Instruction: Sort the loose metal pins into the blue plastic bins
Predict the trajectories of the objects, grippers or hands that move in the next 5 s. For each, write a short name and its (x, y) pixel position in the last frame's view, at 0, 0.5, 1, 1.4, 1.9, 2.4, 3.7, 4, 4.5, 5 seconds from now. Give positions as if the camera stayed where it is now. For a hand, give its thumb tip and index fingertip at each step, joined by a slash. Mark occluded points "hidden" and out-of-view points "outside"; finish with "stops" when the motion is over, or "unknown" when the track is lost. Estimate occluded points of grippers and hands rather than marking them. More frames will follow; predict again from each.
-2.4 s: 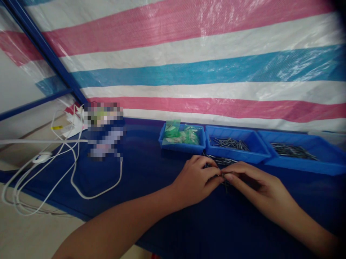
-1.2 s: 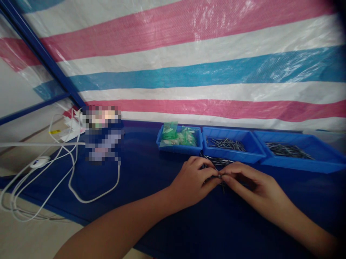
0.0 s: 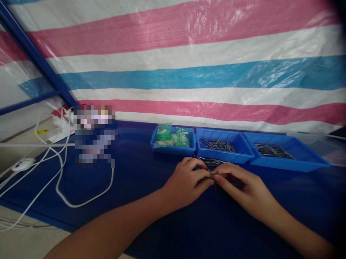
left hand: (215, 183)/(213, 181) (216, 181)/(213, 178) (214, 179)/(215, 176) (215, 180)/(214, 177) (214, 179)/(212, 177) (215, 177)/(212, 176) (209, 177)/(211, 177) (211, 180)/(214, 173) (210, 181)/(212, 176) (210, 179)/(210, 176)
right hand: (215, 178)/(212, 178) (218, 174)/(214, 177) (217, 174)/(215, 176) (216, 174)/(216, 177) (216, 174)/(216, 177) (220, 173)/(218, 174) (222, 181)/(217, 173) (222, 177)/(216, 175) (219, 177)/(214, 177) (218, 176)/(212, 176)

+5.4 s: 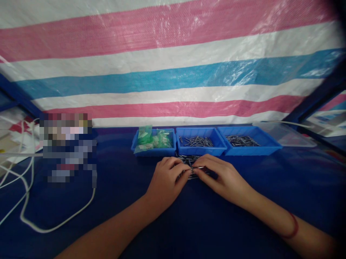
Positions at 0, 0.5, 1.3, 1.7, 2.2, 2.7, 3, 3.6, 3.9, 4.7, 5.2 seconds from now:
metal pin: hidden hidden hidden hidden hidden (203, 173) (198, 170) (237, 137) hidden hidden hidden
metal pin: hidden hidden hidden hidden hidden hidden hidden hidden hidden (199, 176) (203, 170)
left hand: (189, 172)/(191, 172) (190, 171)/(191, 170) (194, 182)/(195, 173) (195, 177)/(190, 175) (196, 177)/(193, 174) (203, 176)/(204, 174) (199, 172)/(200, 173) (196, 180)/(195, 170) (194, 177)/(193, 175) (199, 174)/(203, 174) (199, 177)/(200, 171)
right hand: (197, 171)/(192, 171) (193, 175)/(191, 178) (237, 135)/(238, 131) (200, 180)/(196, 176) (201, 174)/(195, 175) (199, 179)/(194, 182) (199, 178)/(195, 179) (240, 138)/(239, 137) (240, 139)/(237, 136) (200, 182)/(195, 183) (209, 169)/(208, 166)

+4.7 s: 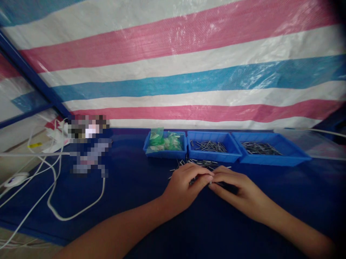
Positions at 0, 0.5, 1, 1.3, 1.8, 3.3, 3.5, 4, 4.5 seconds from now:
metal pin: (211, 180) (215, 174) hidden hidden hidden hidden hidden hidden hidden
left hand: (211, 178)/(215, 178) (211, 181)/(213, 175) (205, 183)/(204, 179) (204, 179)/(202, 177) (206, 173)/(210, 169) (209, 193)/(199, 166) (208, 192)/(200, 167) (210, 185)/(203, 164) (211, 173)/(211, 173)
right hand: (211, 186)/(206, 187) (222, 174)/(221, 171) unknown

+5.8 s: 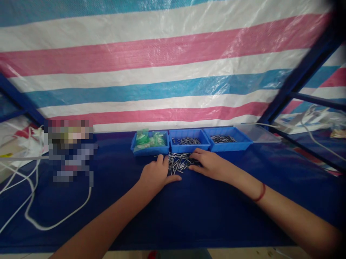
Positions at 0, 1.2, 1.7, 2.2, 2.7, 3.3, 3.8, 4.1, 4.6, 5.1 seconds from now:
metal pin: hidden hidden hidden hidden hidden (183, 151) (178, 158) (178, 159) (220, 128) hidden
left hand: (180, 178)/(168, 160) (182, 166)/(182, 166) (190, 181)/(182, 158) (192, 188)/(184, 161) (185, 176)/(183, 162) (181, 165)/(181, 158) (176, 157)/(176, 156) (175, 157)/(177, 156) (188, 177)/(183, 160) (185, 179)/(182, 162)
right hand: (190, 167)/(189, 160) (182, 162)/(181, 160) unknown

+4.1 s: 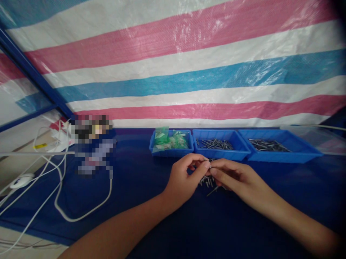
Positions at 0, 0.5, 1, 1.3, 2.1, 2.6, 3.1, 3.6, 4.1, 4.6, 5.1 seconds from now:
metal pin: (210, 167) (272, 129) hidden hidden hidden hidden hidden hidden hidden hidden hidden
metal pin: hidden hidden hidden hidden hidden (210, 164) (212, 163) (215, 161) (214, 159) (243, 144) hidden
pile of loose metal pins: (209, 180) (214, 176) (212, 175) (208, 173) (213, 176) (212, 175) (212, 175) (212, 175) (212, 175) (218, 171) (213, 169)
left hand: (207, 164)/(208, 163) (224, 192)/(215, 168) (218, 192)/(212, 169) (213, 186)/(214, 171) (211, 174)/(212, 172) (205, 163)/(209, 160) (207, 164)/(209, 163) (212, 169)/(212, 167) (209, 166)/(208, 160) (215, 185)/(214, 168) (211, 175)/(211, 175)
right hand: (210, 172)/(208, 173) (272, 135)/(274, 134) (229, 175)/(224, 167) (217, 177)/(213, 178) (214, 179)/(209, 177) (212, 170)/(210, 169) (216, 169)/(211, 165) (221, 163)/(219, 164) (226, 160)/(222, 163) (250, 148)/(243, 146) (222, 171)/(212, 166)

